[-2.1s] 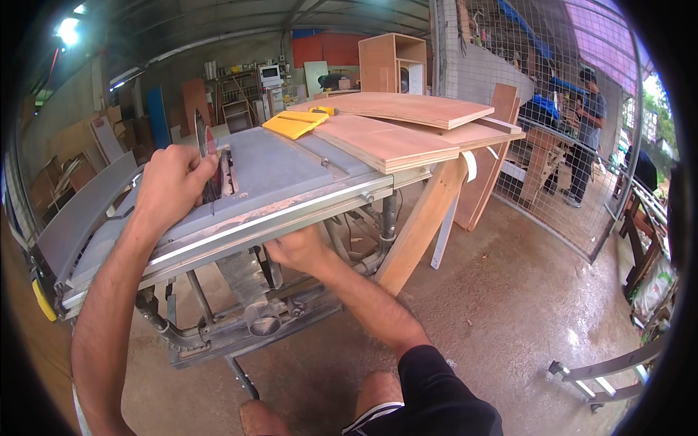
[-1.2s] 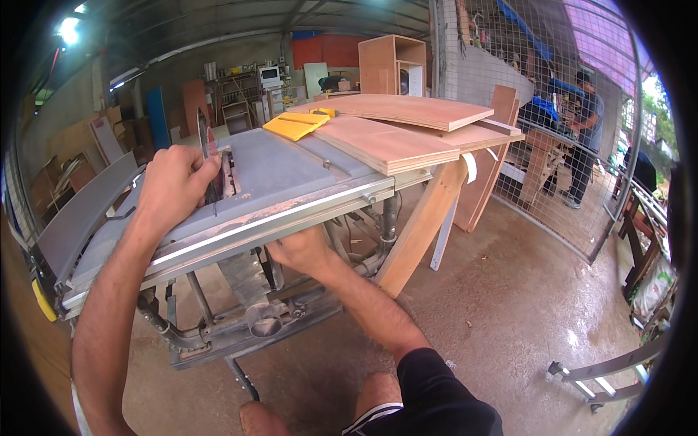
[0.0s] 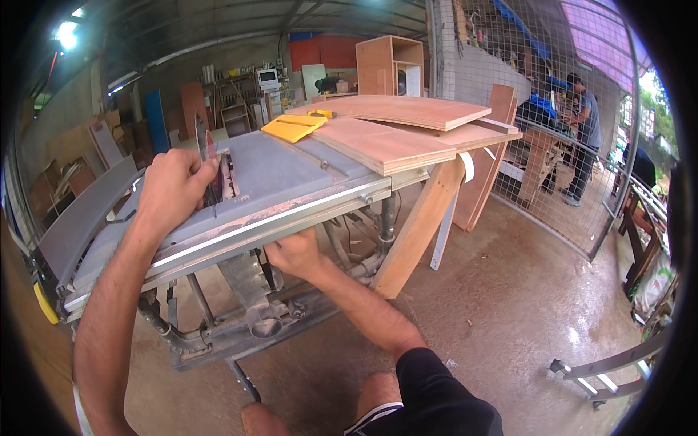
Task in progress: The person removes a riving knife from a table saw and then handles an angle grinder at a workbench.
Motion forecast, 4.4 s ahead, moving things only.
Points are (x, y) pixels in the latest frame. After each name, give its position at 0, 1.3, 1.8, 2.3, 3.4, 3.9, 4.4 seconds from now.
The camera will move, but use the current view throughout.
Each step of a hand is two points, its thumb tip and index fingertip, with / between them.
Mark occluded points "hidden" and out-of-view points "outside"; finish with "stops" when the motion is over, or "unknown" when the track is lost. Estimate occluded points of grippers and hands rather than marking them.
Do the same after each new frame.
black curved riving knife with metal bracket: (203, 145) (203, 146) (204, 145) (204, 146) (198, 144) (210, 162) (223, 168)
small metal bolt: hidden hidden hidden hidden hidden (345, 197) (287, 177)
left hand: (213, 161)/(198, 190) (215, 161)/(195, 188) (214, 161)/(198, 187) (213, 162)/(195, 187) (207, 165)/(193, 186) (215, 189)/(199, 205) (225, 192)/(209, 195)
right hand: (263, 232)/(257, 219) (263, 231)/(257, 216) (264, 229)/(255, 216) (264, 232)/(257, 218) (320, 164)/(324, 150) (339, 205)/(337, 186) (275, 182)/(280, 175)

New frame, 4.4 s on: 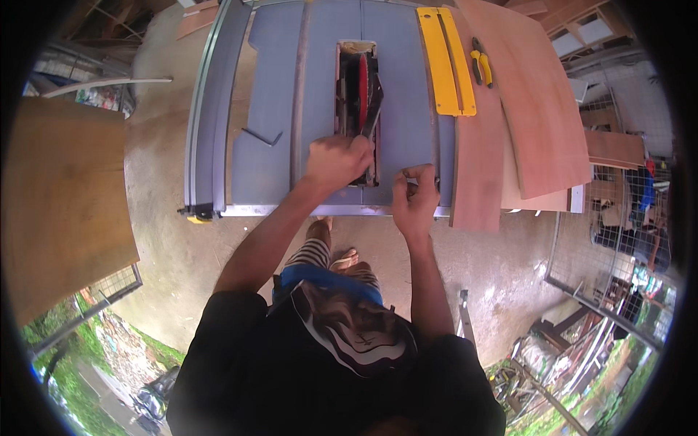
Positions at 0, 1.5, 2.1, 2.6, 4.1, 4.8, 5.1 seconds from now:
black curved riving knife with metal bracket: (371, 118) (352, 79) (266, 190) (254, 207) (254, 208) (271, 201) (276, 201)
small metal bolt: (411, 183) hidden hidden hidden (440, 129) stops
left hand: (367, 146)/(355, 153) (344, 169)/(285, 138) (279, 196)/(295, 183) (247, 224)/(283, 201) (233, 239)/(295, 199) (235, 235)/(321, 202) (240, 232)/(333, 203)
right hand: (403, 179)/(409, 177) (360, 59)/(380, 80) (392, 46)/(400, 54) (398, 53)/(399, 50) (445, 130)/(432, 118) (438, 132)/(435, 121) (437, 131)/(436, 121)

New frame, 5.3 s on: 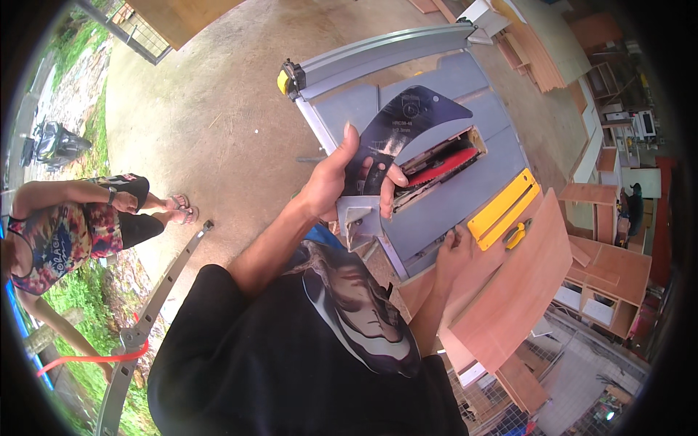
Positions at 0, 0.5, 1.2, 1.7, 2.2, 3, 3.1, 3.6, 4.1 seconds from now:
black curved riving knife with metal bracket: (384, 140) (389, 145) (390, 147) stops
left hand: (342, 122)/(400, 185) (348, 124)/(402, 189) (353, 125)/(402, 191) (353, 128)/(400, 192) stops

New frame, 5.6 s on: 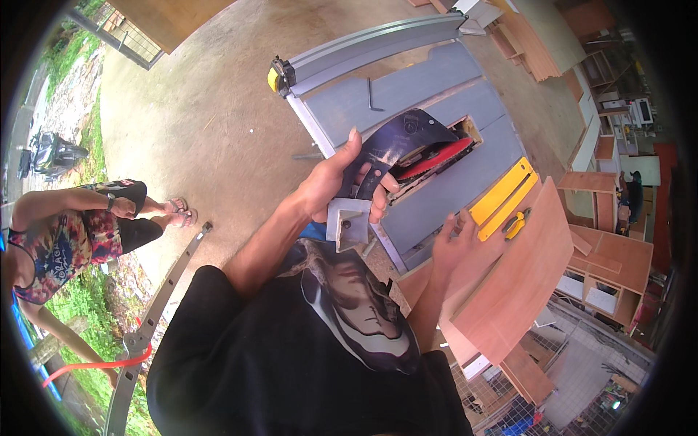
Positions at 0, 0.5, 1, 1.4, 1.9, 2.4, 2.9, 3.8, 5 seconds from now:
black curved riving knife with metal bracket: (380, 150) (385, 158) (397, 167) stops
left hand: (350, 127)/(392, 190) (358, 136)/(392, 194) (366, 138)/(397, 204) (372, 144)/(399, 210) (372, 142)/(399, 209) (370, 147)/(397, 212) (365, 140)/(395, 206) (398, 187)/(400, 202) (401, 191)/(399, 205)
right hand: (451, 217)/(461, 211) (392, 212)/(376, 175) (418, 213)/(403, 174) (459, 185)/(471, 161) (431, 185)/(503, 181) (508, 187)/(512, 186) (484, 231)/(498, 227) (475, 239)/(487, 235) (476, 239)/(487, 237)

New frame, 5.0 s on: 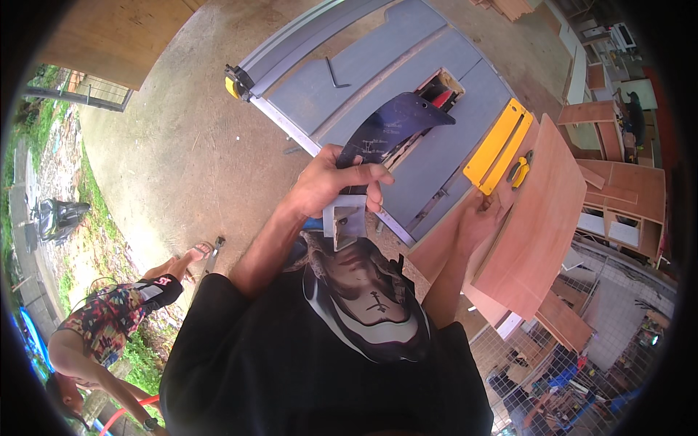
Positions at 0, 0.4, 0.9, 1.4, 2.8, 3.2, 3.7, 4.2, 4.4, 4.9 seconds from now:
black curved riving knife with metal bracket: (373, 140) (359, 130) (347, 129) (347, 127) (364, 132) (365, 133) (356, 127) (356, 130) (357, 130) (361, 133)
left hand: (379, 165)/(383, 180) (331, 117)/(354, 162) (332, 114)/(338, 158) (331, 114)/(339, 154) (309, 111)/(376, 131) (310, 111)/(379, 133) (301, 110)/(369, 133) (305, 111)/(368, 136) (306, 116)/(366, 135) (311, 115)/(370, 138)

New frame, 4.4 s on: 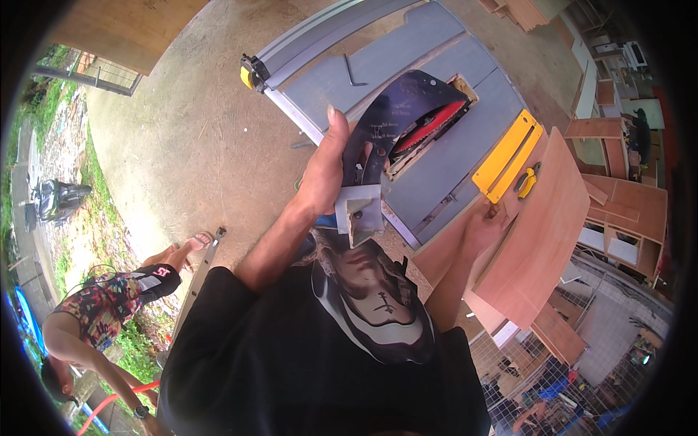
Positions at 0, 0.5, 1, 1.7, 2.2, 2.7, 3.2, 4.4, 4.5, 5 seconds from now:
black curved riving knife with metal bracket: (375, 130) (379, 132) (378, 134) (375, 129) (366, 124) (333, 125) (293, 125) (313, 124) (316, 124) (335, 120)
left hand: (326, 111)/(383, 136) (331, 111)/(386, 138) (333, 113)/(386, 134) (328, 108)/(389, 124) (313, 101)/(393, 126) (298, 106)/(354, 141) (264, 115)/(303, 135) (280, 111)/(369, 100) (281, 109)/(371, 101) (310, 110)/(376, 113)

